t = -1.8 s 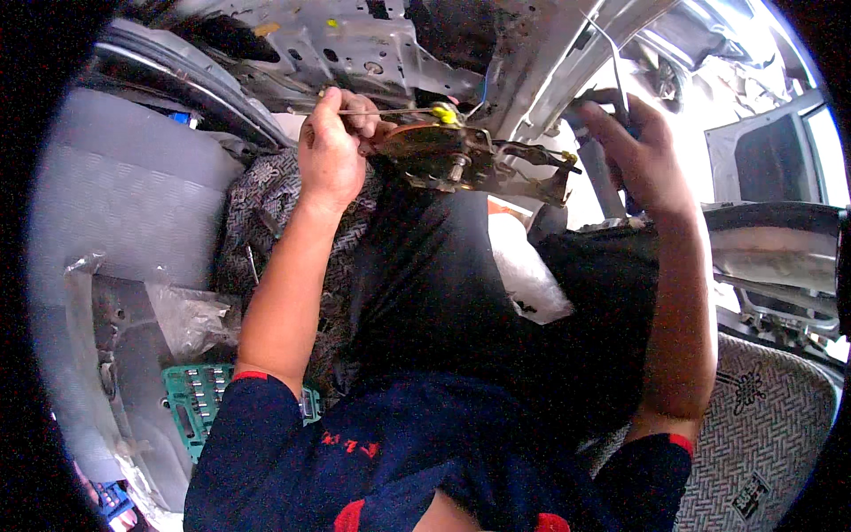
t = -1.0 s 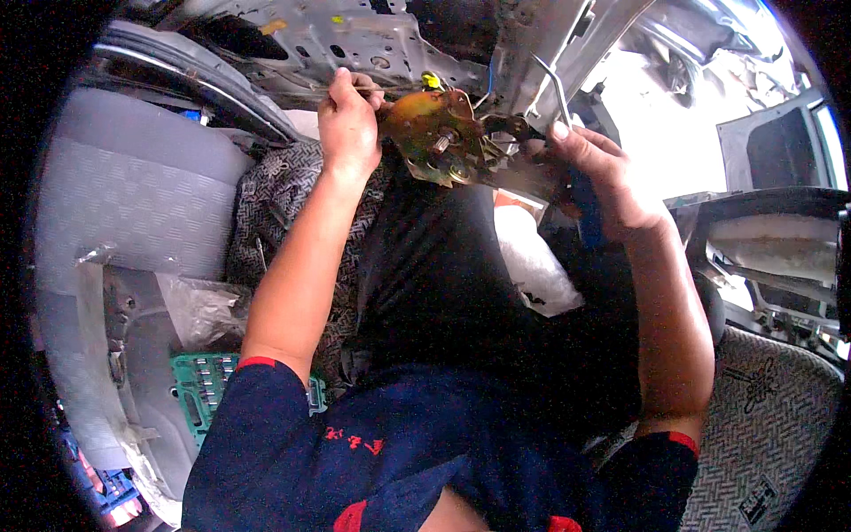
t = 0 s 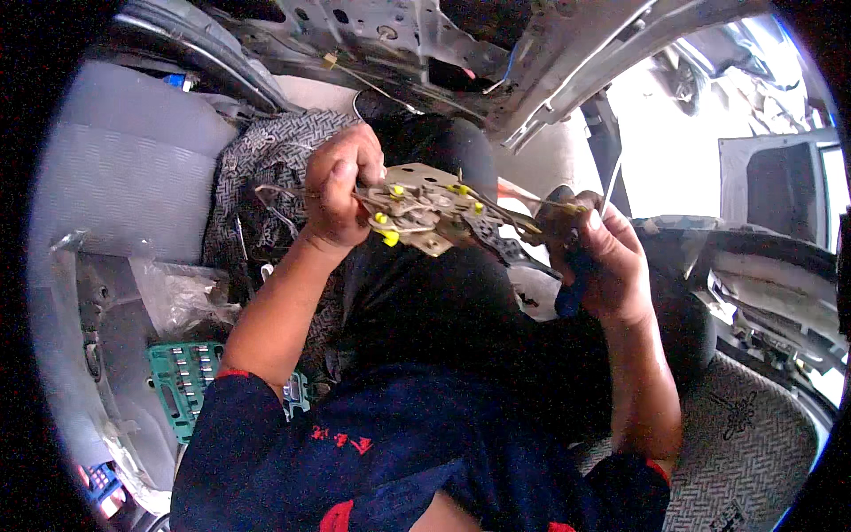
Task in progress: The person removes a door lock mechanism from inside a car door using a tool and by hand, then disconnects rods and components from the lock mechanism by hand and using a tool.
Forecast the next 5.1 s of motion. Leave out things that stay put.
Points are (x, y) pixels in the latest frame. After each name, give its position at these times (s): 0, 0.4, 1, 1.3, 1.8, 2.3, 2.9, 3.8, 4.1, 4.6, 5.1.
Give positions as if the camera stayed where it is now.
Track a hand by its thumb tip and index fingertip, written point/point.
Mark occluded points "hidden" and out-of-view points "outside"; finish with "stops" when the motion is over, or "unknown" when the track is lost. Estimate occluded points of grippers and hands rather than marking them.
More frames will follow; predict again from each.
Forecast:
metal door lock mechanism with yellow clips: (445, 215) (427, 233) (423, 221) (443, 168) (460, 166) (457, 200) (443, 223) (434, 214) (414, 227) (418, 224) (422, 192)
blue-handled pry tool: (592, 233) (573, 243) (589, 235) (600, 218) (598, 180) (612, 194) (591, 221) (605, 230) (581, 263) (579, 262) (597, 214)
left hand: (351, 159)/(364, 176) (336, 192)/(352, 195) (332, 174)/(350, 178) (333, 100)/(353, 135) (359, 91)/(363, 131) (363, 132)/(369, 169) (341, 181)/(361, 193) (326, 157)/(354, 183) (316, 190)/(348, 199) (332, 191)/(353, 201) (338, 109)/(357, 152)
right hand: (586, 214)/(561, 209) (574, 248)/(545, 247) (573, 231)/(547, 227) (570, 206)/(579, 174) (549, 206)/(583, 161) (547, 200)/(595, 200) (553, 235)/(556, 209) (543, 240)/(560, 211) (522, 270)/(540, 243) (526, 285)/(535, 245) (559, 233)/(532, 206)

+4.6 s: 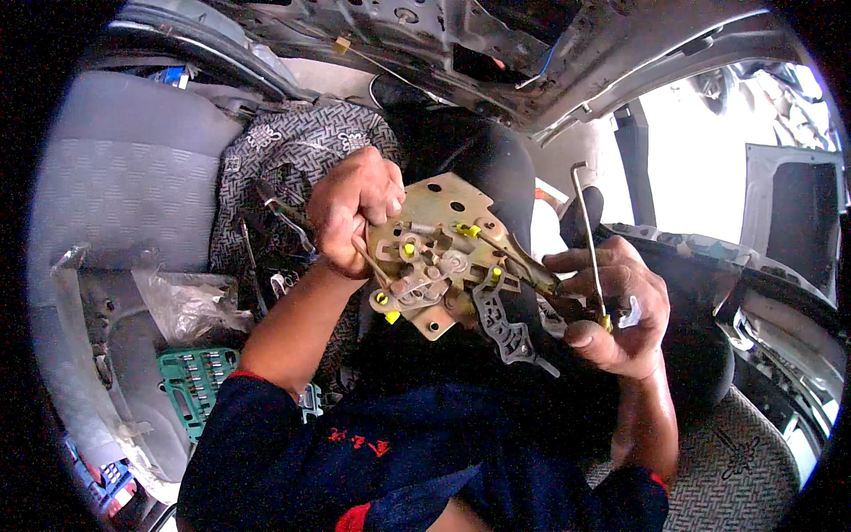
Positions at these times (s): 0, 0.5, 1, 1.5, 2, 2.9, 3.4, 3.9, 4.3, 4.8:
metal door lock mechanism with yellow clips: (445, 259) (452, 223) (492, 183) (492, 154) (476, 175) (449, 254) (439, 257) (501, 168) (526, 173) (533, 159)
blue-handled pry tool: (620, 315) (648, 270) (640, 208) (645, 238) (636, 237) (607, 293) (638, 298) (709, 276) (677, 238) (611, 215)
left hand: (344, 216)/(369, 218) (349, 112)/(373, 161) (380, 69)/(384, 107) (392, 70)/(394, 59) (391, 95)/(377, 120) (320, 169)/(374, 194) (307, 184)/(361, 204) (369, 81)/(395, 129) (410, 58)/(424, 91) (448, 75)/(437, 110)
right hand: (563, 338)/(573, 286) (608, 294)/(576, 244) (646, 206)/(605, 240) (662, 201)/(618, 199) (656, 205)/(602, 206) (594, 314)/(559, 301) (597, 326)/(577, 300) (702, 236)/(686, 222) (663, 202)/(641, 199) (581, 221)/(571, 256)

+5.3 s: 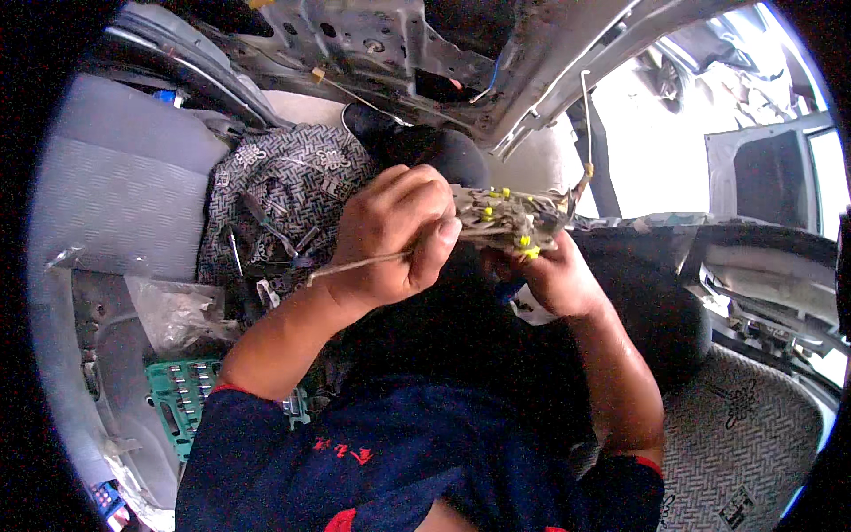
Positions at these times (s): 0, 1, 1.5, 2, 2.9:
metal door lock mechanism with yellow clips: (505, 219) (490, 238) (469, 243) stops
blue-handled pry tool: (512, 283) (545, 285) (563, 287) (618, 286) (612, 304)
left hand: (456, 220)/(439, 217) (439, 267)/(427, 251) (402, 261)/(401, 251) (385, 248)/(395, 243) (395, 263)/(399, 250)
right hand: (507, 244)/(491, 225) (505, 277)/(495, 252) (519, 296)/(527, 253) (557, 279)/(578, 254) (548, 288)/(587, 271)

